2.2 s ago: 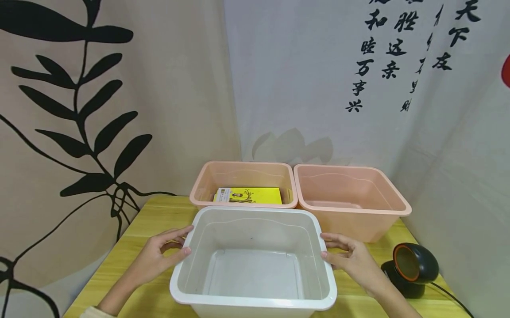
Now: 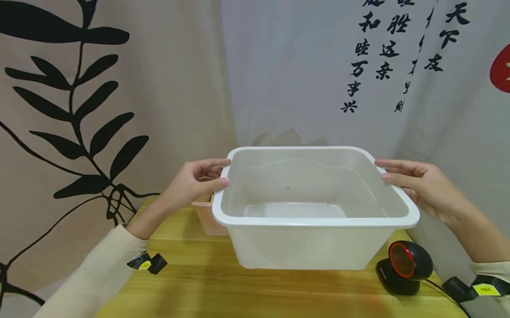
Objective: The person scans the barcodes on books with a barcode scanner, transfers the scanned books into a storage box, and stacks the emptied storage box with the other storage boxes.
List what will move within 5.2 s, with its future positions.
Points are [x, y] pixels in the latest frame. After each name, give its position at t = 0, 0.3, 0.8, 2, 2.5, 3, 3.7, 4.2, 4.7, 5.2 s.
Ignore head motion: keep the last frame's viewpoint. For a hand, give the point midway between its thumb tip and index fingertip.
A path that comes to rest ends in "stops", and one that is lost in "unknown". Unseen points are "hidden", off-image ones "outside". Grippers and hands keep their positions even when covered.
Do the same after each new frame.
white plastic storage box: [311, 203] [318, 188] [331, 172] [359, 156] [361, 158] [360, 163] [352, 177] [348, 185] [347, 188] [346, 189]
left hand: [224, 173] [235, 159] [255, 145] [293, 131] [298, 136] [299, 143] [296, 161] [295, 169] [295, 175] [294, 177]
right hand: [375, 172] [378, 158] [381, 148] [404, 137] [407, 140] [406, 151] [392, 168] [389, 176] [386, 181] [386, 185]

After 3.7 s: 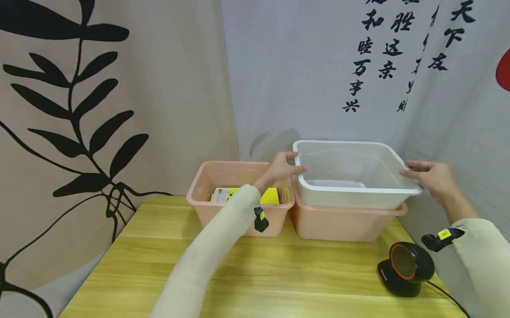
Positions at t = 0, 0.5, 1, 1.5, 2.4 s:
white plastic storage box: [353, 178] [350, 185] [348, 188] stops
left hand: [297, 161] [296, 169] [295, 175] [295, 177] unknown
right hand: [394, 168] [391, 177] [388, 181] [387, 185] unknown

